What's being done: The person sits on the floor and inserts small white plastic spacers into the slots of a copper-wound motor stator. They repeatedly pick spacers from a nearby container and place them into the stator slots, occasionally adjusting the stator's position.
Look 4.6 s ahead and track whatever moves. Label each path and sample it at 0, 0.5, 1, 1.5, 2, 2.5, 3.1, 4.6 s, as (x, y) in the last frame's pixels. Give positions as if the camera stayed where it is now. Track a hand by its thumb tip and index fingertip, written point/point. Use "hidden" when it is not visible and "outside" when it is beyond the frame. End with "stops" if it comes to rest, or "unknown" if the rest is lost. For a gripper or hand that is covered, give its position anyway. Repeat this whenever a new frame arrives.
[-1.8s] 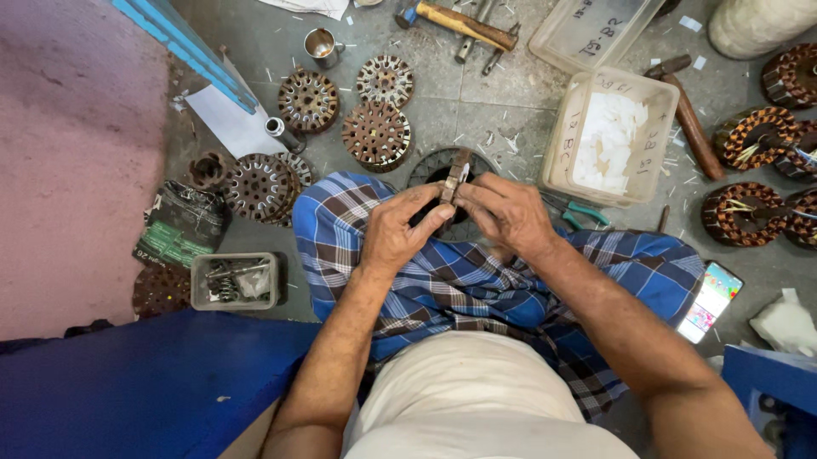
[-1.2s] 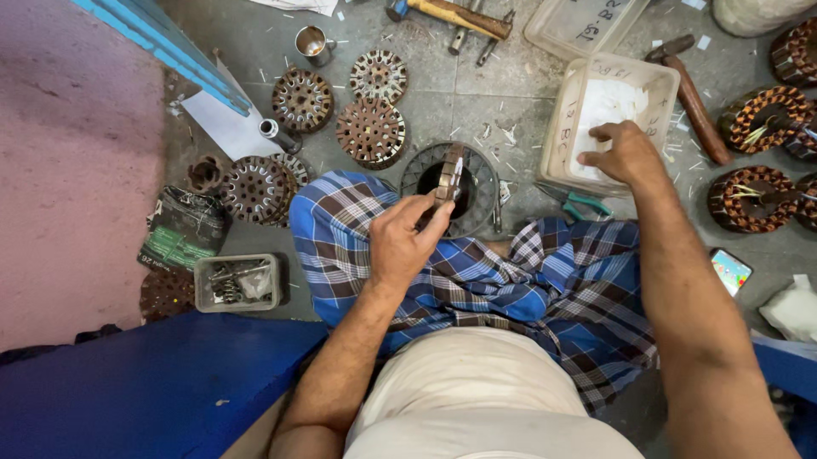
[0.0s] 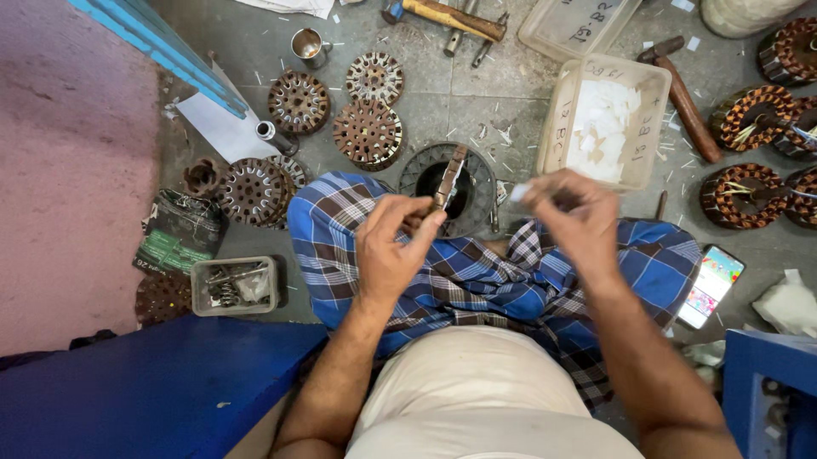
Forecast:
small white plastic spacer: (520, 193) (461, 247) (454, 228) (446, 200) (448, 193) (448, 194) hidden hidden
left hand: (441, 214)/(429, 198) (458, 250)/(452, 244) (449, 230)/(444, 222) (439, 216)/(433, 192) (439, 213)/(432, 193) (439, 213)/(434, 190) (436, 213)/(430, 191) (436, 216)/(423, 192)
right hand: (532, 196)/(531, 187) (472, 247)/(473, 241) (462, 236)/(461, 219) (455, 207)/(455, 191) (453, 197)/(456, 185) (460, 200)/(458, 191) (449, 195)/(449, 187) (454, 222)/(450, 197)

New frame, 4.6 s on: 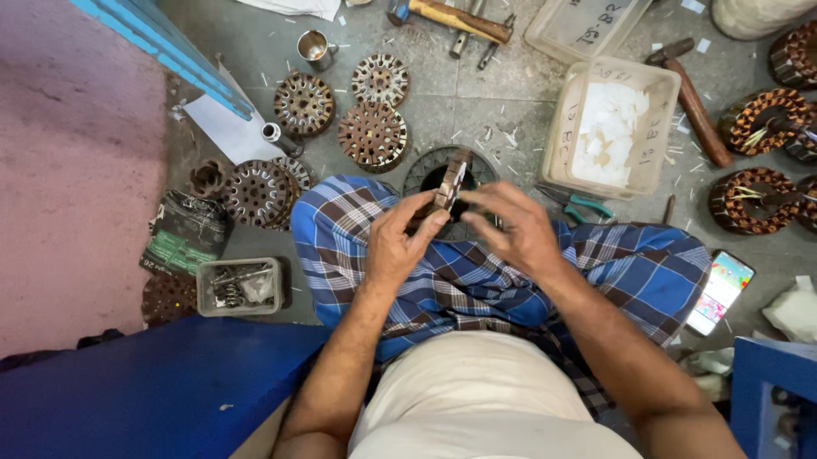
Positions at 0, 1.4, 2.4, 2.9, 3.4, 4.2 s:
small white plastic spacer: hidden hidden (478, 230) (462, 192) (461, 191) (465, 186)
left hand: (447, 215)/(434, 190) (452, 203)/(439, 193) (471, 231)/(470, 226) (451, 216)/(430, 192) (454, 214)/(444, 186) (455, 209)/(448, 181)
right hand: (464, 221)/(461, 196) (603, 147)/(609, 139) (487, 247)/(485, 218) (471, 203)/(473, 187) (470, 194)/(467, 180) (474, 194)/(472, 184)

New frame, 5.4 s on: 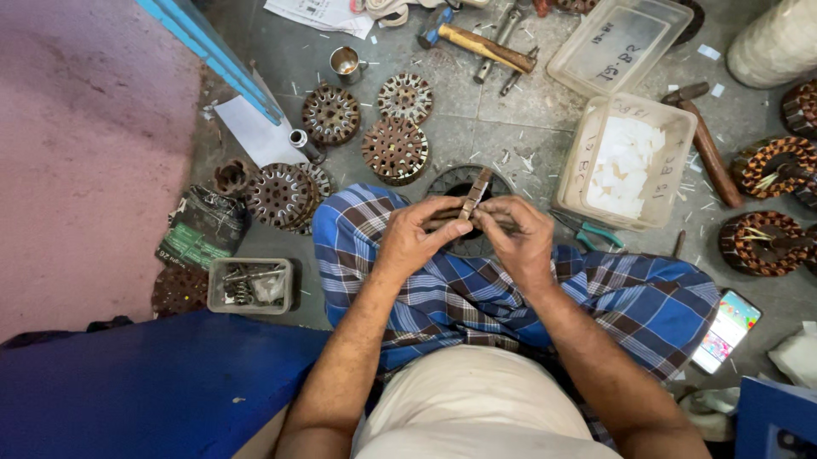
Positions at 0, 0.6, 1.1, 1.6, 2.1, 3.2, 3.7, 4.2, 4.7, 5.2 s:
rusty stator core with white slot liners: (475, 195) (476, 196) (479, 191) (477, 197) (466, 197) (472, 193) (473, 186) (473, 186) (491, 187) (489, 191)
small white plastic spacer: hidden hidden hidden hidden hidden hidden (493, 245) (487, 254) (498, 206) (492, 196)
left hand: (466, 227)/(464, 201) (467, 232)/(463, 200) (472, 223)/(465, 194) (469, 231)/(461, 205) (466, 231)/(450, 204) (459, 226)/(443, 206) (485, 248)/(484, 244) (483, 251)/(480, 249) (471, 213)/(468, 202) (475, 219)/(474, 197)
right hand: (483, 213)/(485, 206) (478, 219)/(477, 207) (482, 210)/(483, 199) (482, 216)/(484, 206) (603, 174)/(614, 161) (625, 161)/(626, 161) (505, 263)/(510, 246) (495, 258)/(493, 240) (511, 216)/(510, 202) (498, 203)/(499, 191)

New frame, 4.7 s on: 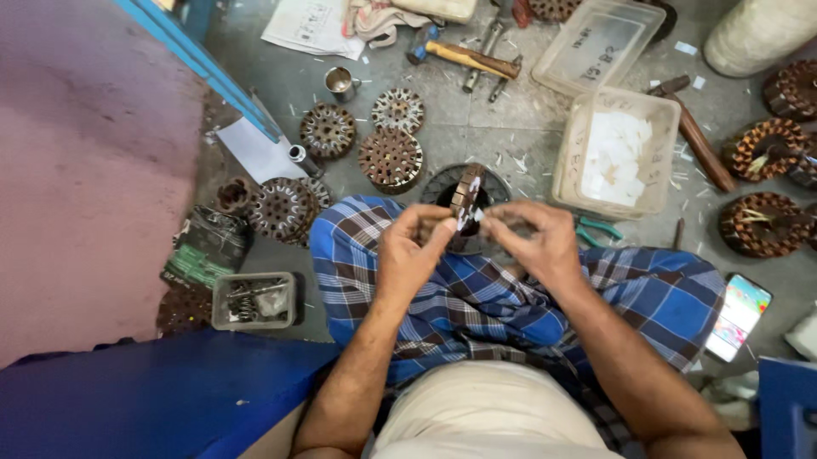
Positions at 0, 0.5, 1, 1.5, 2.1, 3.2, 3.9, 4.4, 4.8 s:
rusty stator core with white slot liners: (467, 196) (466, 201) (462, 203) (466, 201) (466, 198) (451, 201) (419, 103) (394, 102) (399, 109)
left hand: (452, 223)/(449, 213) (456, 228)/(454, 208) (452, 222)/(449, 203) (454, 221)/(455, 207) (455, 221)/(453, 204) (429, 200)/(429, 190) (413, 193)/(406, 174) (427, 196)/(426, 189) (428, 197)/(428, 190)
right hand: (491, 224)/(489, 211) (480, 213)/(480, 202) (484, 213)/(484, 197) (474, 210)/(475, 204) (471, 214)/(472, 203) (458, 253)/(489, 173) (419, 144)/(427, 58) (395, 132)/(398, 72) (415, 135)/(396, 79)

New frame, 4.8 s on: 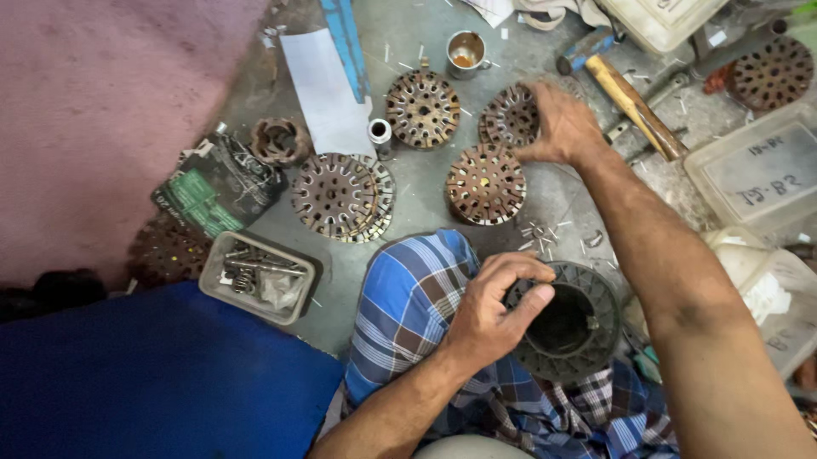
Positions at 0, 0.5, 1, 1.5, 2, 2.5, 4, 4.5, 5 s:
rusty stator core with yellow edge: (486, 184) (486, 184) (485, 187) (578, 314) (578, 314) (577, 316) (593, 334) (601, 329) (601, 329)
small white plastic spacer: hidden hidden hidden hidden hidden hidden hidden (604, 404) (582, 374)
left hand: (548, 293)/(547, 279) (551, 294)/(549, 277) (527, 271)/(524, 259) (567, 366)/(552, 331) (563, 336)/(552, 326) (556, 344)/(541, 318) (551, 355)/(545, 323) (587, 391)/(592, 383) (580, 389)/(583, 369)
right hand: (517, 156)/(530, 79) (516, 169)/(504, 93) (494, 230)/(469, 137) (540, 349)/(611, 274) (537, 347)/(606, 277) (686, 289)/(727, 269) (736, 303)/(748, 293) (619, 415)/(635, 417) (586, 375)/(587, 364)

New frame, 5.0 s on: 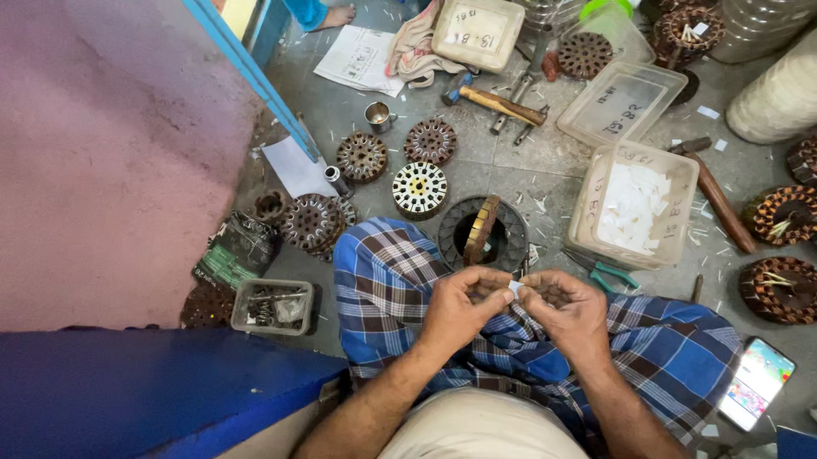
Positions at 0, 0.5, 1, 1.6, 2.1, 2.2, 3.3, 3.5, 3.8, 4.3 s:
rusty stator core with yellow edge: (481, 229) (481, 229) (498, 229) stops
small white plastic spacer: (514, 289) (505, 301) (497, 243) (495, 247) (499, 248) (503, 249) hidden hidden hidden hidden
left hand: (509, 295)/(509, 281) (502, 297)/(494, 295) (493, 254)/(484, 242) (491, 257)/(483, 244) (494, 260)/(485, 246) (495, 262)/(486, 244) (491, 265)/(483, 240) (491, 268)/(483, 245) (492, 266)/(481, 242) (486, 260)/(479, 242)
right hand: (524, 293)/(524, 286) (514, 314)/(513, 292) (506, 250)/(508, 241) (503, 254)/(506, 242) (502, 255)/(505, 242) (508, 257)/(511, 239) (500, 257)/(501, 247) (499, 261)/(500, 250) (499, 258)/(501, 243) (618, 237)/(633, 219)

